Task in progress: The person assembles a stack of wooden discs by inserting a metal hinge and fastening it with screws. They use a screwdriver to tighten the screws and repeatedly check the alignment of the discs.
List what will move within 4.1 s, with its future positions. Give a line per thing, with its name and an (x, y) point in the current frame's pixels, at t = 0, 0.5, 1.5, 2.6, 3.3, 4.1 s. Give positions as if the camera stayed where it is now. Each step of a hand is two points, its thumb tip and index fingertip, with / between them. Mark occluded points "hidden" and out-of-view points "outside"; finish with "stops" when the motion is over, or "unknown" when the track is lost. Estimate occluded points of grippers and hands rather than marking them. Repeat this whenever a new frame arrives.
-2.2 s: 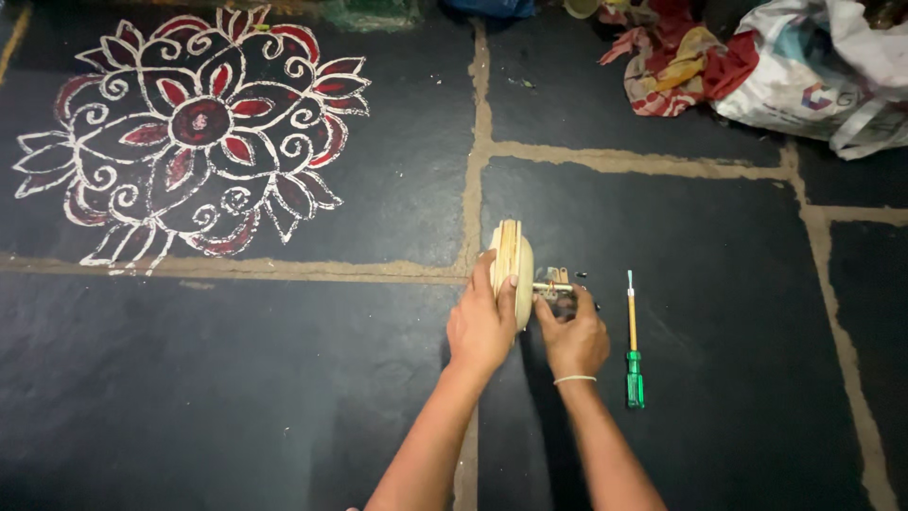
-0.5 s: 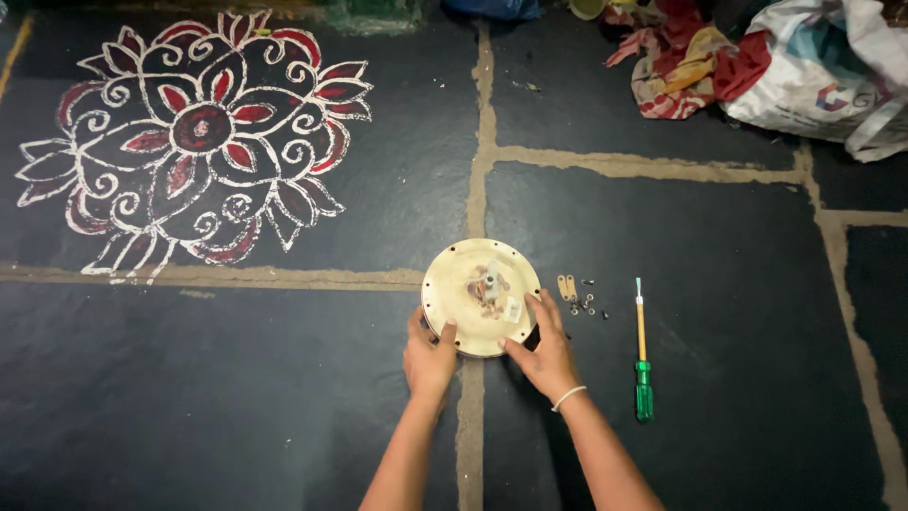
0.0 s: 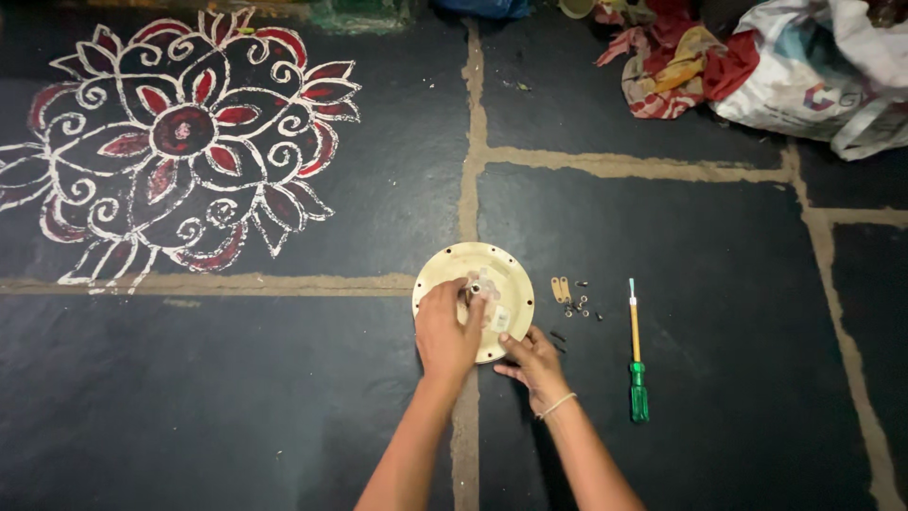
cream round disc assembly with metal shaft: (474, 301) (461, 291) (413, 254) (414, 263) (427, 260) (428, 261)
left hand: (485, 301)/(466, 279) (423, 279)/(413, 270) (395, 271)/(397, 272) (389, 295)/(389, 263) (413, 256)/(397, 274) (424, 278)/(422, 305)
right hand: (503, 338)/(512, 327) (459, 331)/(491, 317) (402, 248)/(439, 204) (400, 241)/(433, 211) (419, 235)/(452, 210) (429, 247)/(452, 215)

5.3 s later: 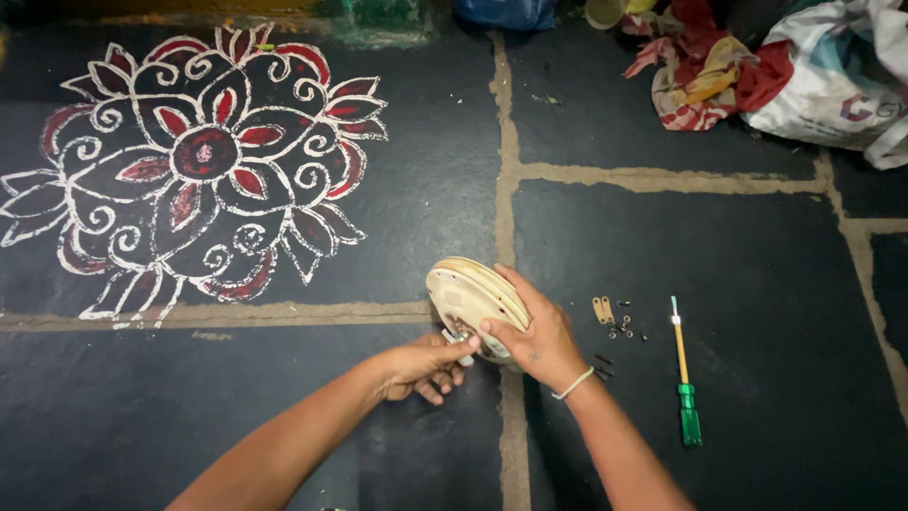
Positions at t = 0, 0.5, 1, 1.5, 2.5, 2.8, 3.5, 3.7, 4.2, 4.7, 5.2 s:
cream round disc assembly with metal shaft: (480, 308) (480, 309) (483, 324) (486, 327) (497, 322) (489, 325) (498, 329) (500, 343) (507, 355) (503, 357) (516, 342)
left hand: (478, 340)/(466, 370) (463, 360)/(448, 342) (471, 354)/(456, 337) (470, 355)/(480, 374) (471, 338)/(500, 371) (486, 363)/(508, 374) (504, 359)/(485, 381) (502, 360)/(486, 386) (466, 371)/(445, 366) (467, 340)/(457, 332) (543, 326)/(526, 296)
right hand: (484, 323)/(499, 268) (481, 326)/(504, 279) (488, 330)/(504, 282) (496, 343)/(499, 290) (510, 330)/(513, 284) (508, 352)/(498, 297) (522, 361)/(531, 319) (534, 367)/(537, 344) (561, 380)/(572, 355) (525, 365)/(514, 345) (532, 366)/(541, 349)

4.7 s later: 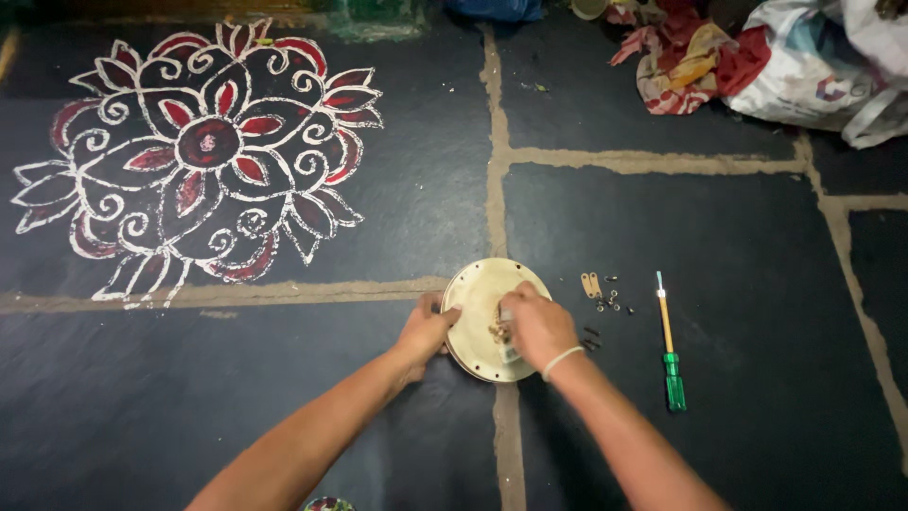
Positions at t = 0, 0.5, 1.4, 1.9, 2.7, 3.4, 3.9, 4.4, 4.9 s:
cream round disc assembly with metal shaft: (495, 319) (506, 303) (518, 287) (523, 300) (520, 290) (523, 298) (529, 311) (523, 300) (532, 304)
left hand: (462, 305)/(454, 300) (528, 281)/(514, 257) (522, 235)/(514, 226) (536, 263)/(538, 248) (518, 242)/(516, 229) (528, 252)/(527, 239) (546, 278)/(555, 261) (533, 261)/(536, 245) (550, 266)/(552, 249)
right hand: (515, 325)/(505, 307) (523, 329)/(532, 313) (544, 317)/(542, 291) (547, 328)/(534, 333) (549, 317)/(558, 290) (557, 310)/(544, 320) (542, 343)/(540, 344) (534, 334)/(548, 302) (536, 335)/(534, 320)

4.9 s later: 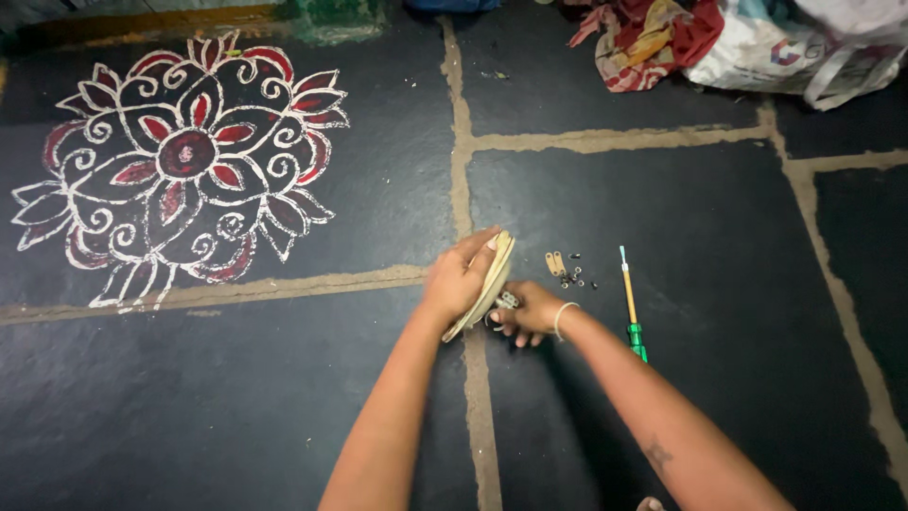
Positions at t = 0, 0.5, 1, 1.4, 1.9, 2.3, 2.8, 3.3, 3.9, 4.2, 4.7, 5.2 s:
cream round disc assembly with metal shaft: (484, 285) (473, 280) (475, 274) (461, 280) (476, 296) (481, 291) (488, 278) (468, 291) (483, 294) (491, 288) (482, 295) (484, 293)
left hand: (491, 245)/(495, 229) (467, 233)/(471, 221) (462, 224)/(460, 216) (448, 229)/(458, 220) (480, 268)/(490, 247) (485, 259)/(487, 226) (482, 237)/(481, 219) (463, 245)/(475, 230) (484, 254)/(489, 227) (494, 251)/(498, 230) (488, 256)/(498, 241) (491, 255)/(502, 241)
right hand: (492, 317)/(493, 303) (490, 309)/(503, 285) (513, 294)/(511, 277) (501, 293)/(495, 300) (488, 332)/(488, 343) (488, 336)/(506, 313) (523, 304)/(517, 284) (509, 293)/(501, 314) (496, 339)/(507, 309) (500, 334)/(515, 296) (503, 316)/(500, 324) (497, 319)/(501, 326)

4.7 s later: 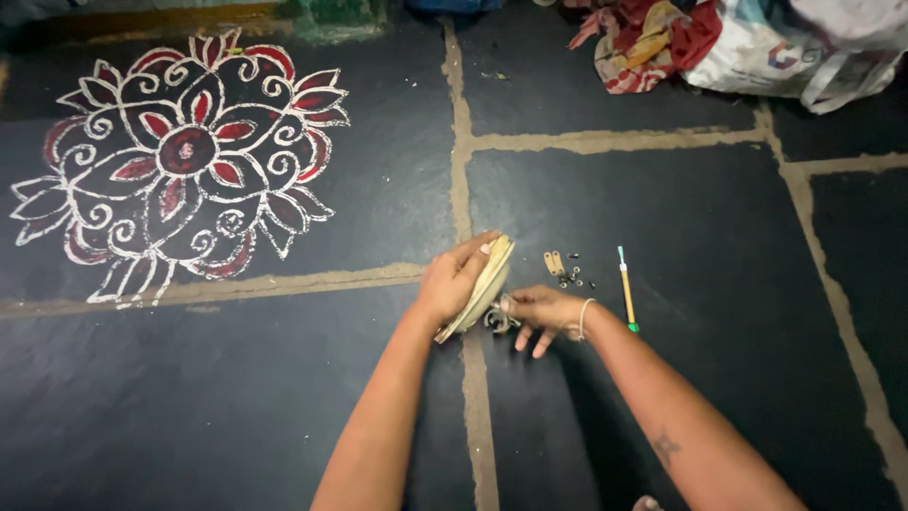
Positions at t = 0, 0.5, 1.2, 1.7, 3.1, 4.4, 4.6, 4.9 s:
cream round disc assembly with metal shaft: (480, 288) (482, 287) (483, 270) (470, 274) (480, 280) (480, 266) stops
left hand: (486, 249)/(496, 234) (488, 248)/(500, 234) (479, 220)/(481, 206) (468, 229)/(477, 218) (483, 241)/(490, 229) (488, 270)/(472, 222) stops
right hand: (501, 310)/(498, 317) (494, 313)/(499, 320) (500, 297)/(512, 280) (510, 283)/(481, 313) (509, 295)/(497, 313) (498, 267)/(503, 230) (493, 263)/(501, 230) (487, 265)/(500, 231)

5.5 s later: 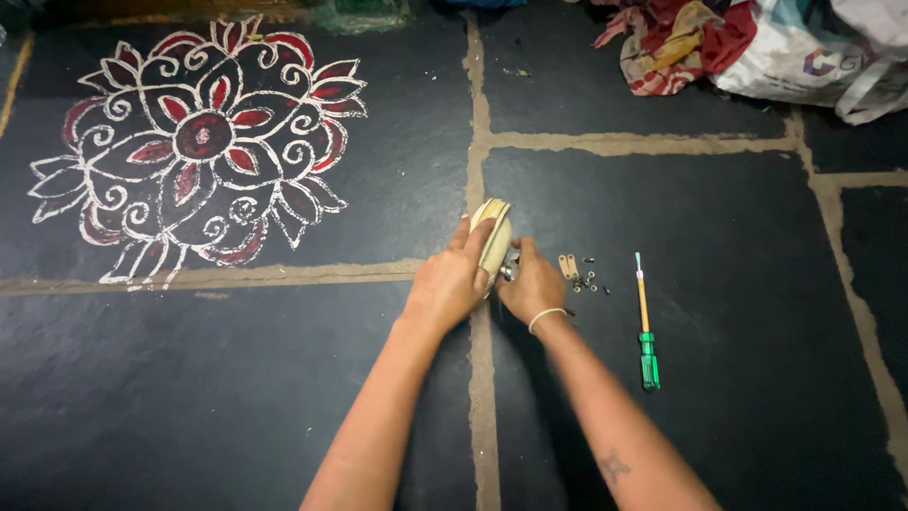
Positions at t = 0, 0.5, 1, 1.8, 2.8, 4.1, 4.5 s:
cream round disc assembly with metal shaft: (490, 247) (492, 245) (502, 247) (494, 230) (494, 226) (506, 222) (506, 224)
green-handled screwdriver: (645, 325) (645, 325) (645, 325) (640, 329) (667, 267) (634, 231) (618, 241)
left hand: (482, 271)/(488, 217) (478, 260)/(488, 217) (487, 252)/(494, 224) (477, 226)/(471, 194) (509, 241)/(489, 191) (543, 235)/(523, 183) (543, 233)/(522, 183)
right hand: (496, 276)/(517, 244) (500, 275)/(514, 264) (493, 285)/(512, 265) (629, 339)/(644, 327) (679, 291)/(665, 259) (649, 266)/(633, 230) (640, 275)/(622, 239)

